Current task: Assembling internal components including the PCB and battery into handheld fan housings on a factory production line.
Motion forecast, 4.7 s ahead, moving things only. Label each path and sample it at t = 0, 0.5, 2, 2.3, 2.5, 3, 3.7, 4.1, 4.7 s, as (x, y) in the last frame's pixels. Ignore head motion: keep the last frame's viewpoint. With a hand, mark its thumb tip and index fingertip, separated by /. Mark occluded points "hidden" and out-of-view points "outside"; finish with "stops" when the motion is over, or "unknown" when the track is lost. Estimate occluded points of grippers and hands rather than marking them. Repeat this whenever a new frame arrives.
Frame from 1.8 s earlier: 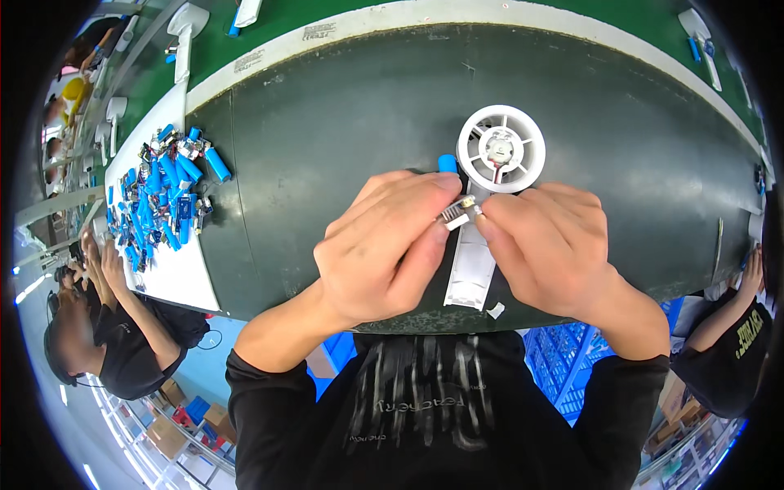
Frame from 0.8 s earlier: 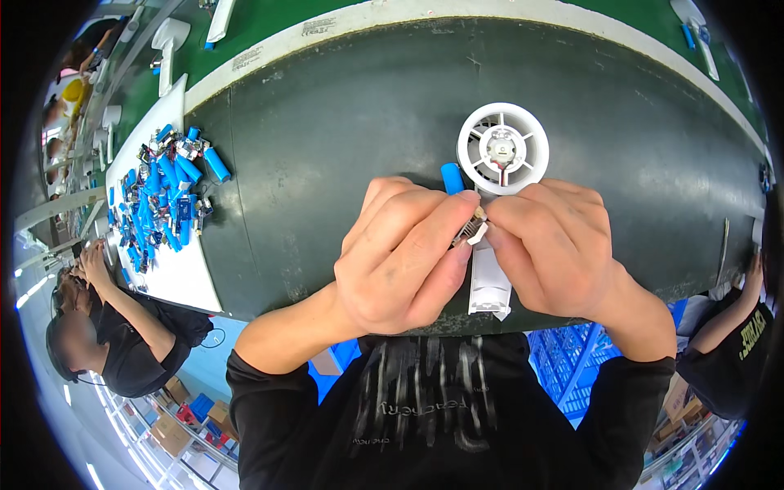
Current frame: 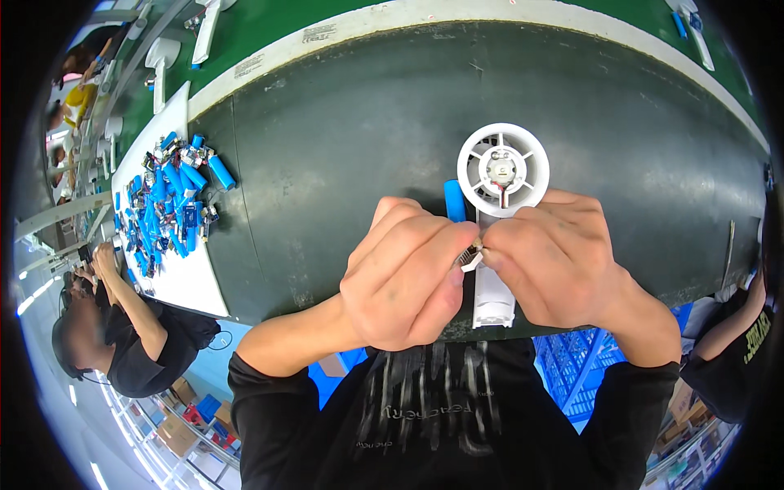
white handheld fan housing: (500, 213) (500, 219) outside outside (711, 73) hidden hidden hidden hidden
blue battery with wired circuit board: (459, 220) (471, 239) (421, 292) (433, 237) (445, 126) outside (162, 32) stops
blue battery with wired circuit board: hidden hidden hidden hidden hidden hidden hidden (232, 125) (407, 150)
blue battery with wired circuit board: hidden hidden hidden hidden hidden hidden hidden (182, 217) (222, 203)
blue battery with wired circuit board: hidden hidden hidden hidden hidden hidden hidden (222, 222) (260, 238)
blue battery with wired circuit board: (220, 171) (220, 171) (220, 171) (220, 171) (220, 171) (220, 171) (220, 171) (200, 148) (224, 114)
left hand: (448, 261)/(464, 228) (447, 273)/(467, 241) (461, 179)/(462, 165) (442, 130)/(444, 140) (450, 14)/(460, 42) outside (216, 169)/(211, 163) (298, 154)/(283, 150) (445, 255)/(468, 232)
right hand: (495, 254)/(504, 248) (494, 264)/(498, 250) (531, 225)/(571, 220) (534, 153)/(541, 148) (531, 36)/(530, 37) outside (537, 37)/(538, 31) (539, 43)/(538, 37) (527, 118)/(510, 95)

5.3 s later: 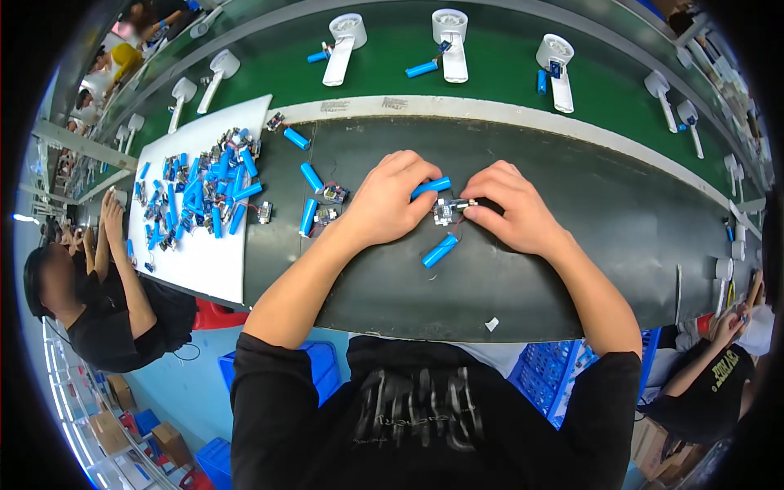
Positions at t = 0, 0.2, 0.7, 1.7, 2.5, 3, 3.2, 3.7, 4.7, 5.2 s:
blue battery with wired circuit board: (451, 232) (456, 220) (465, 211) (464, 212) (475, 212) (478, 215) (485, 216) (478, 216) (493, 218) (497, 225)
blue battery with wired circuit board: (435, 195) (422, 185) (379, 169) (363, 194) (378, 188) (389, 186) (394, 189) (387, 191) (411, 196) (411, 196)
blue battery with wired circuit board: (317, 183) (317, 183) (317, 183) (290, 179) hidden hidden hidden (340, 181) stops
left hand: (428, 195)/(434, 178) (419, 187)/(427, 164) (372, 165)/(379, 149) (303, 196)/(314, 165) (358, 197)/(372, 179) (370, 188)/(393, 167) (364, 208)/(403, 172) (375, 220)/(390, 188) (506, 203)/(502, 190) (515, 218)/(517, 199)
right hand: (472, 214)/(467, 193) (481, 203)/(479, 191) (496, 190)/(490, 177) (496, 193)/(483, 181) (509, 193)/(498, 180) (513, 196)/(502, 185) (516, 195)/(505, 183) (509, 198)/(497, 189) (524, 193)/(520, 180) (533, 189)/(527, 186)

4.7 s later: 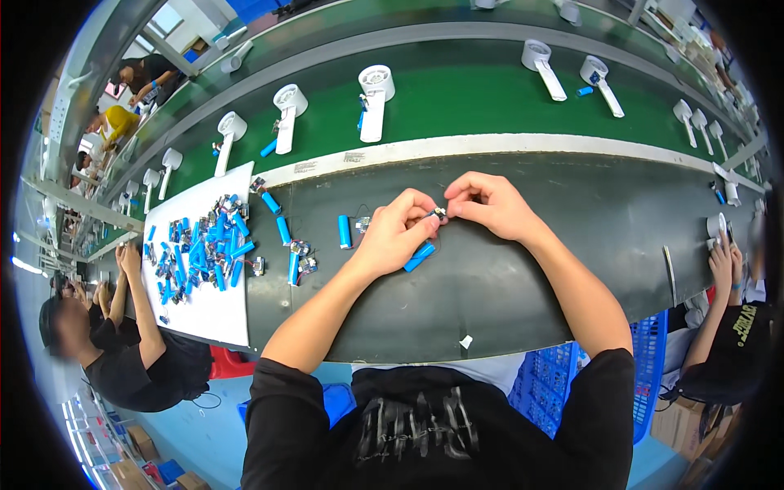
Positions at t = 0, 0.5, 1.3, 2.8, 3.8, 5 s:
blue battery with wired circuit board: (428, 239) (432, 244) (438, 247) (445, 251) (449, 252) (448, 257)
left hand: (436, 223)/(433, 213) (447, 235)/(446, 218) (447, 236)/(448, 216) (457, 238)/(460, 215) (463, 239)/(466, 221) (461, 244)/(466, 230)
right hand: (452, 211)/(448, 199) (461, 205)/(456, 203) (463, 213)/(463, 213) (469, 220)/(469, 215) (474, 224)/(471, 217) (474, 231)/(474, 226)

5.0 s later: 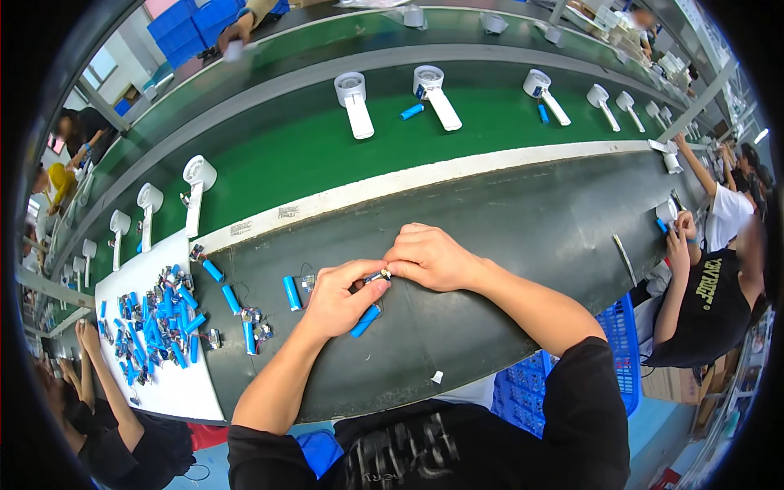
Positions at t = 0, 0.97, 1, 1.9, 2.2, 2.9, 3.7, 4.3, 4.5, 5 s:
blue battery with wired circuit board: (370, 301) (391, 296) (391, 296) (409, 296) (413, 295) (429, 292) (440, 289) (452, 285) (454, 283) (462, 281)
left hand: (381, 285)/(384, 270) (396, 278)/(397, 253) (397, 279)/(398, 254) (419, 282)/(423, 255) (422, 279)/(426, 253) (435, 276)/(440, 251) (451, 272)/(454, 245) (459, 269)/(462, 246) (461, 267)/(464, 243) (468, 267)/(471, 244)
right hand: (391, 270)/(391, 264) (405, 260)/(392, 245) (405, 260)/(393, 245) (426, 260)/(421, 253) (431, 259)/(424, 249) (449, 258)/(440, 252) (458, 255)/(453, 247) (474, 250)/(466, 245) (476, 248)/(468, 244) (482, 248)/(472, 240)

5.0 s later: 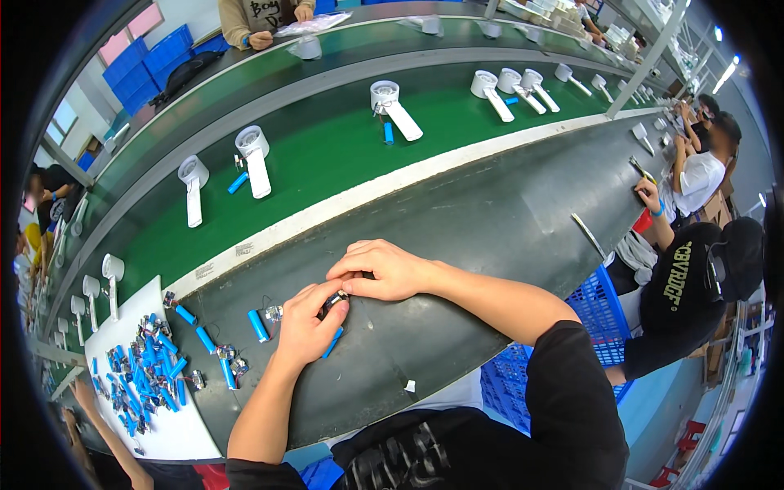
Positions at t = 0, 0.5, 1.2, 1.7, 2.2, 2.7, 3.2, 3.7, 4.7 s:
blue battery with wired circuit board: (333, 322) (339, 319) (343, 318) (348, 317) (357, 315) (371, 306) (377, 304) (387, 296) (437, 271)
white handheld fan housing: (538, 88) (538, 88) (538, 88) (538, 88) (538, 88) (538, 88) (538, 88) (539, 85) (504, 247)
left hand: (341, 308)/(341, 285) (347, 305)/(345, 280) (351, 303)/(349, 279) (358, 302)/(357, 278) (365, 299)/(365, 281) (379, 292)/(376, 272) (385, 287)/(382, 270) (398, 277)/(393, 260) (453, 256)/(446, 240)
right hand: (345, 289)/(339, 282) (350, 285)/(342, 277) (353, 284)/(352, 278) (360, 276)/(350, 272) (369, 257)/(358, 251) (379, 224)/(372, 227) (536, 87)/(545, 89) (543, 109)/(542, 111) (518, 268)/(503, 252)

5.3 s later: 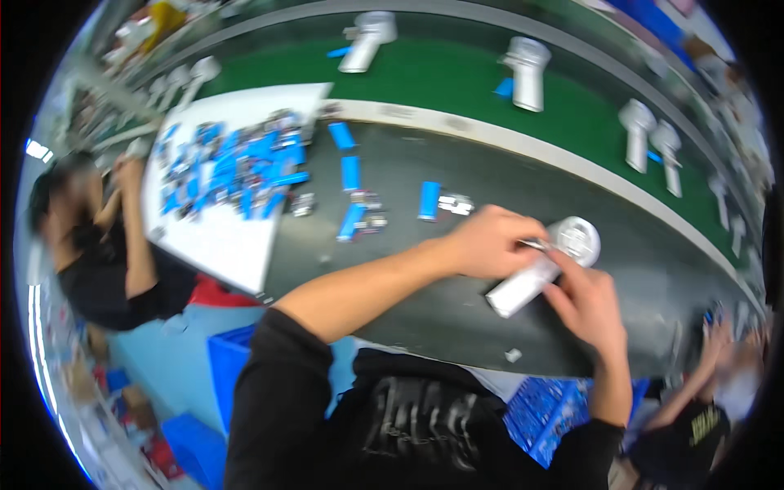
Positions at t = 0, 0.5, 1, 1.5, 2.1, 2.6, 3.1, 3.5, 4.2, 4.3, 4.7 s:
blue battery with wired circuit board: (529, 244) (542, 251) (539, 247) (539, 252) (529, 259) (529, 266) (528, 278) (523, 286) (533, 295) stops
white handheld fan housing: (550, 262) (542, 272) (536, 271) (549, 265) (566, 267) (567, 267) (564, 265) (557, 270) (551, 277) stops
left hand: (530, 255)/(541, 241) (542, 266)/(554, 256) (540, 263)/(553, 252) (534, 266)/(546, 248) (533, 270)/(542, 245) (530, 274)/(543, 251) (527, 289)/(535, 261) (523, 299)/(529, 268) (527, 308)/(545, 276) (521, 303)/(542, 275) (518, 303)/(539, 281)
right hand: (550, 289)/(551, 253) (568, 277)/(565, 270) (570, 264)/(571, 258) (573, 265)/(579, 258) (560, 262)/(571, 265) (561, 270)/(566, 261) (552, 288)/(552, 275) (549, 294)/(554, 287) (550, 307)/(560, 300) (549, 307)/(561, 299) (554, 310)/(562, 306)

